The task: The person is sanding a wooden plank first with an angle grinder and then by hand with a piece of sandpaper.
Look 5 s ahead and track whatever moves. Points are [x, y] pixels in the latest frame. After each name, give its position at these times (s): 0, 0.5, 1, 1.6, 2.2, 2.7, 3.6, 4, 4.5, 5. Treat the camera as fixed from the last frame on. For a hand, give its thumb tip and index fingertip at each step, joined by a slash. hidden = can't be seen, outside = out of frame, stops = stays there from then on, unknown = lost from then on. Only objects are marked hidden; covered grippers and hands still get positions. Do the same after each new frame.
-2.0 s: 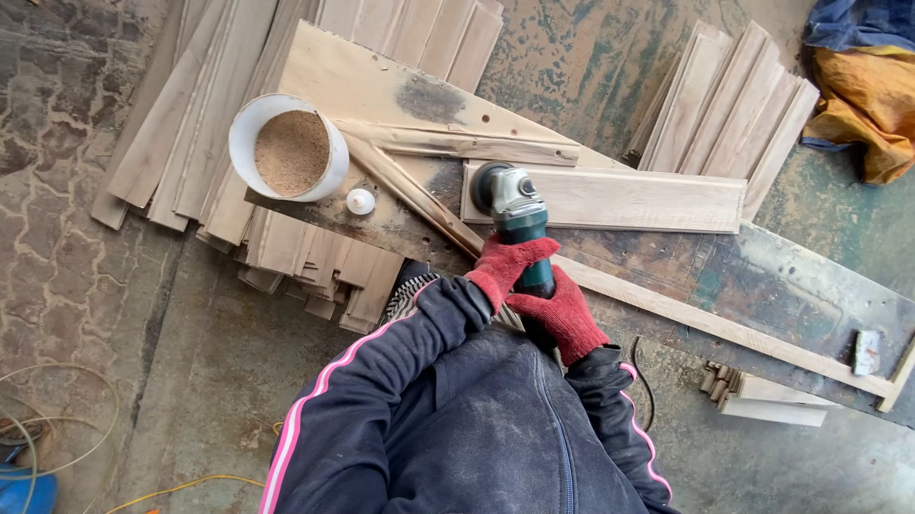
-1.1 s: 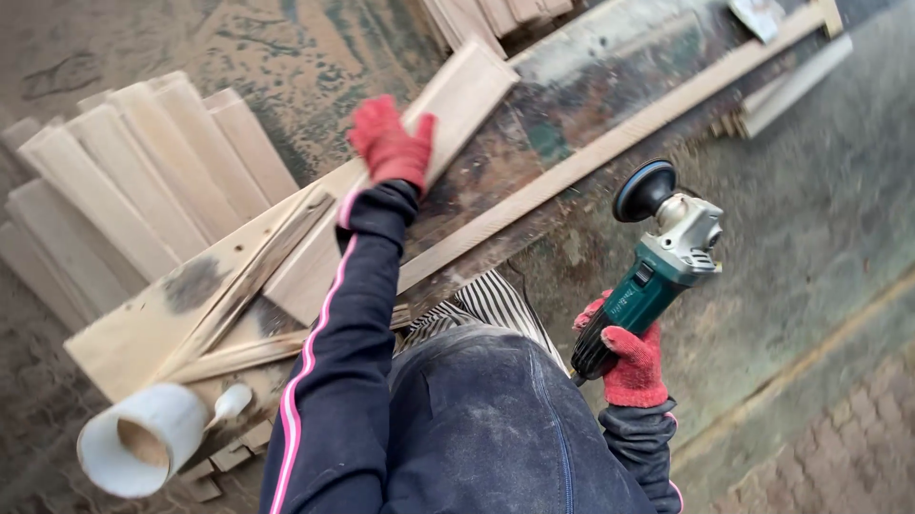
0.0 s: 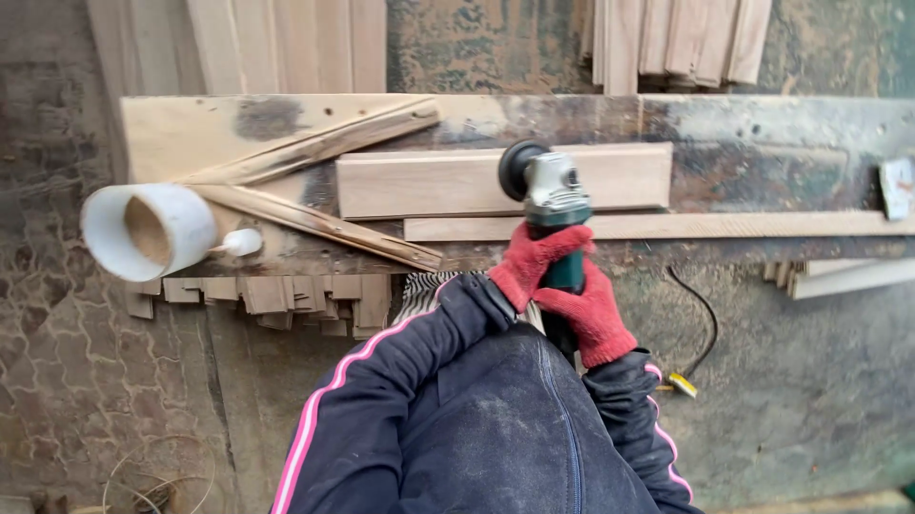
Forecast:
teal angle grinder with sanding disc: [556, 218] [507, 212] [500, 212] [522, 216] [443, 205] [488, 203] [555, 222] [691, 291] [738, 397] [746, 370]
short grooved wooden plank: [500, 181] [500, 181] [500, 181] [500, 181] [500, 181] [500, 181] [500, 181] [500, 181] [572, 81] [579, 28]
left hand: [587, 230]/[574, 218] [537, 218]/[531, 215] [529, 218]/[522, 217] [550, 228]/[543, 223] [473, 209]/[472, 210] [518, 209]/[515, 207] [591, 241]/[581, 223] [567, 221]/[577, 160] [541, 101]/[534, 72] [576, 25]/[541, 2]
right hand: [531, 297]/[553, 271] [477, 281]/[507, 267] [470, 282]/[501, 268] [483, 283]/[511, 273] [428, 283]/[457, 260] [465, 276]/[497, 257] [526, 298]/[550, 269] [613, 340]/[632, 299] [646, 417]/[684, 382] [670, 404]/[693, 355]

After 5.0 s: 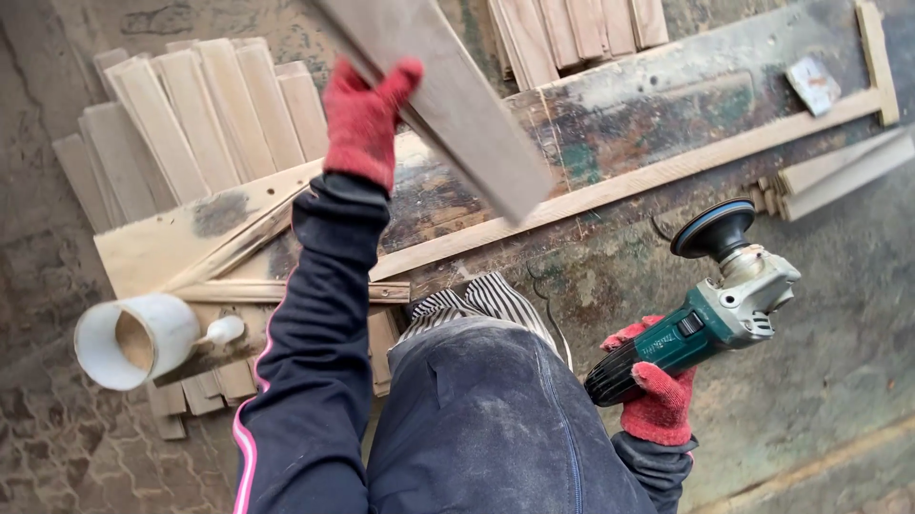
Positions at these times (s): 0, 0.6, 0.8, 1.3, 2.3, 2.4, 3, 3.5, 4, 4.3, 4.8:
teal angle grinder with sanding disc: [701, 320] [697, 295] [696, 290] [687, 292] [665, 288] [653, 282] [441, 282] [458, 259] [455, 256] [442, 256] [419, 258]
short grooved wooden plank: [422, 71] [446, 219] [427, 210] [425, 196] [440, 227] [440, 228] [429, 250] stops
left hand: [417, 70]/[391, 58] [446, 234]/[453, 234] [424, 238]/[434, 259] [424, 188]/[393, 173] [432, 229]/[416, 203] [441, 230]/[418, 198] [477, 304]/[477, 281] [490, 273]/[483, 261] [487, 269]/[481, 259] [476, 264]/[471, 256] [454, 262]/[452, 255]
right hand: [640, 374]/[651, 320] [652, 362]/[652, 309] [644, 349]/[637, 305] [645, 355]/[645, 305] [628, 357]/[630, 305] [623, 358]/[623, 305] [444, 365]/[463, 325] [450, 338]/[476, 312] [454, 334]/[479, 308] [443, 336]/[467, 308] [424, 344]/[447, 312]

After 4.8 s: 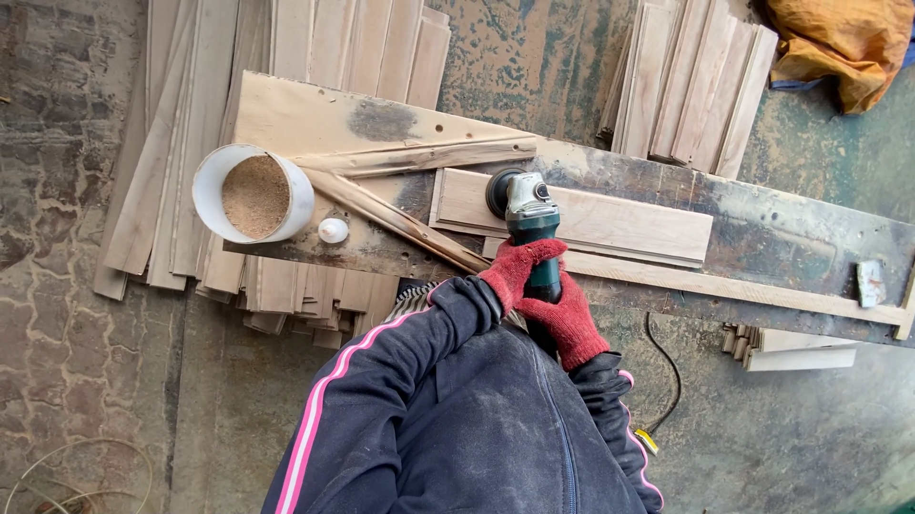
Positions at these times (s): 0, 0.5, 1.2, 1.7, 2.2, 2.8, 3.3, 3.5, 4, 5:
teal angle grinder with sanding disc: [532, 226] [514, 220] [509, 222] [546, 228] [602, 240] [580, 234] [485, 218] [488, 221] [565, 251] [521, 247]
left hand: [567, 244]/[546, 239] [554, 229]/[516, 227] [542, 229]/[523, 226] [583, 246]/[559, 238] [633, 264]/[612, 256] [610, 256]/[591, 250] [517, 227]/[514, 231] [529, 229]/[512, 233] [595, 277]/[576, 264] [560, 267]/[541, 257]
right hand: [509, 303]/[534, 285] [493, 298]/[518, 280] [488, 301]/[512, 280] [516, 301]/[542, 287] [568, 307]/[590, 301] [544, 304]/[568, 293] [470, 301]/[495, 277] [472, 303]/[497, 281] [528, 321]/[557, 309] [500, 323]/[526, 302]

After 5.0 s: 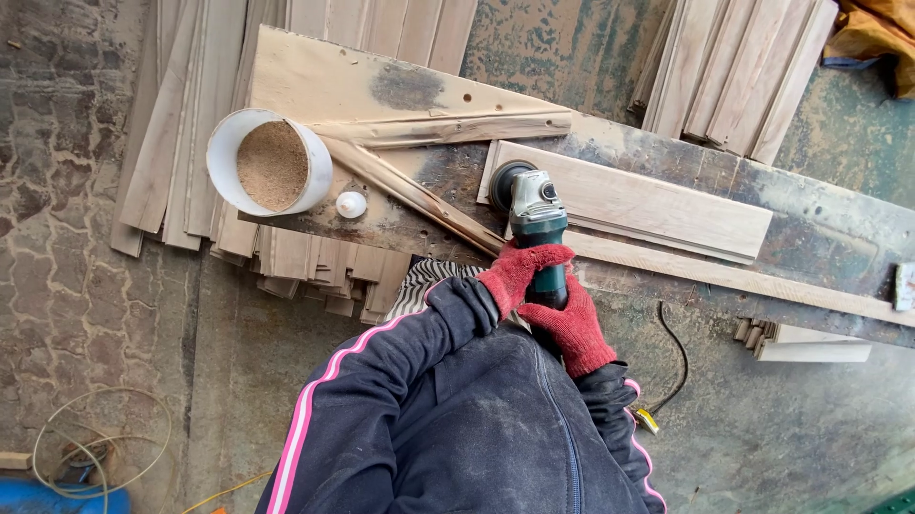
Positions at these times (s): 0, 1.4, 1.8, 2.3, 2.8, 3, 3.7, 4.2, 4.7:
teal angle grinder with sanding disc: [539, 228] [538, 211] [545, 209] [594, 216] [535, 207] [578, 214] [528, 208] [544, 213] [605, 223]
left hand: [580, 253]/[558, 240] [576, 231]/[558, 223] [577, 235]/[562, 225] [621, 241]/[602, 232] [573, 228]/[557, 221] [602, 241]/[588, 233] [566, 227]/[553, 225] [577, 238]/[563, 229] [633, 251]/[612, 238]
right hand: [511, 307]/[539, 287] [513, 292]/[539, 274] [515, 291]/[543, 274] [545, 287]/[573, 278] [507, 290]/[536, 272] [531, 289]/[559, 280] [496, 294]/[527, 274] [507, 294]/[537, 278] [552, 296]/[580, 289]

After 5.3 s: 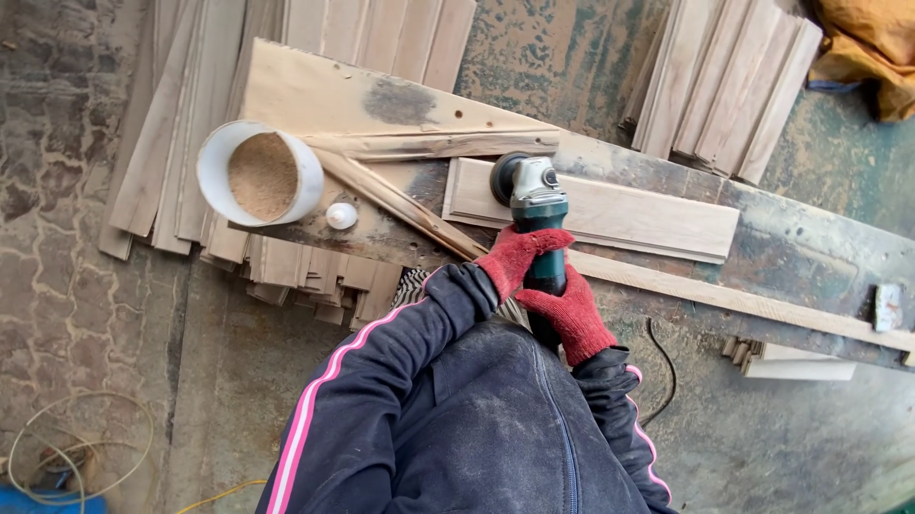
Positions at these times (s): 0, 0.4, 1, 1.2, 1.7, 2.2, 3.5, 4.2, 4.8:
teal angle grinder with sanding disc: [539, 214] [506, 213] [579, 232] [562, 226] [508, 229] [599, 250] [511, 242] [501, 225] [665, 290]
left hand: [571, 238]/[555, 229] [541, 234]/[530, 229] [605, 258]/[587, 246] [589, 253]/[573, 242] [547, 252]/[532, 239] [624, 281]/[605, 264] [541, 254]/[534, 247] [540, 243]/[522, 229] [673, 350]/[664, 294]
right hand: [508, 294]/[537, 279] [481, 298]/[511, 279] [532, 300]/[561, 293] [518, 299]/[547, 289] [488, 313]/[517, 290] [550, 316]/[576, 310] [493, 326]/[519, 295] [484, 313]/[512, 286] [608, 334]/[631, 318]

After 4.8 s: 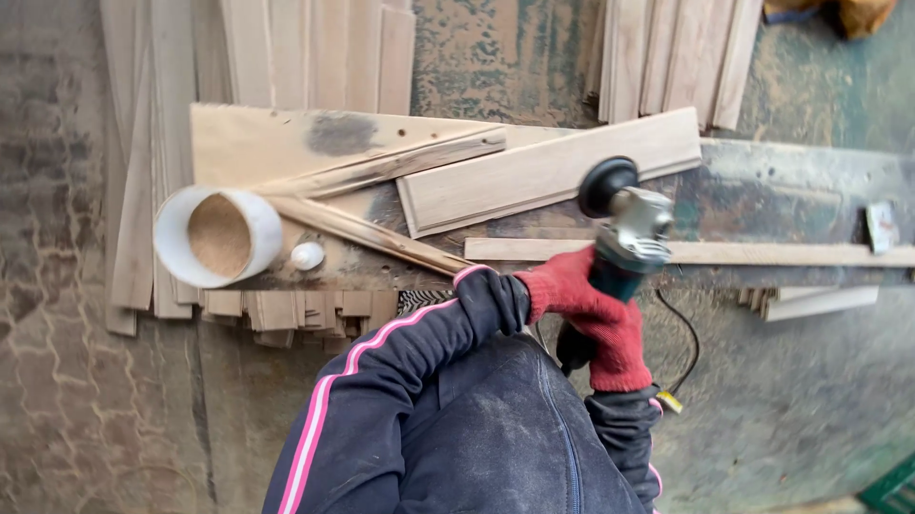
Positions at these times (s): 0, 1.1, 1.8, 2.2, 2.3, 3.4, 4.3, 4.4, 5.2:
teal angle grinder with sanding disc: [620, 260] [709, 313] [541, 233] [563, 239] [574, 240] [575, 237] [549, 235] [575, 231] [580, 226]
short grooved wooden plank: [549, 173] [534, 200] [531, 211] stops
left hand: [634, 319]/[623, 264] [575, 219]/[562, 168] [578, 247]/[556, 236] [595, 258]/[579, 249] [601, 260]/[596, 247] [456, 189]/[450, 175] [448, 197]/[448, 174] stops
right hand: [575, 314]/[597, 294] [651, 349]/[660, 323] [521, 296]/[542, 279] [536, 301]/[558, 285] [544, 299]/[565, 285] [541, 290]/[566, 279] [510, 285]/[538, 269] [529, 278]/[557, 266] [530, 268]/[563, 259]

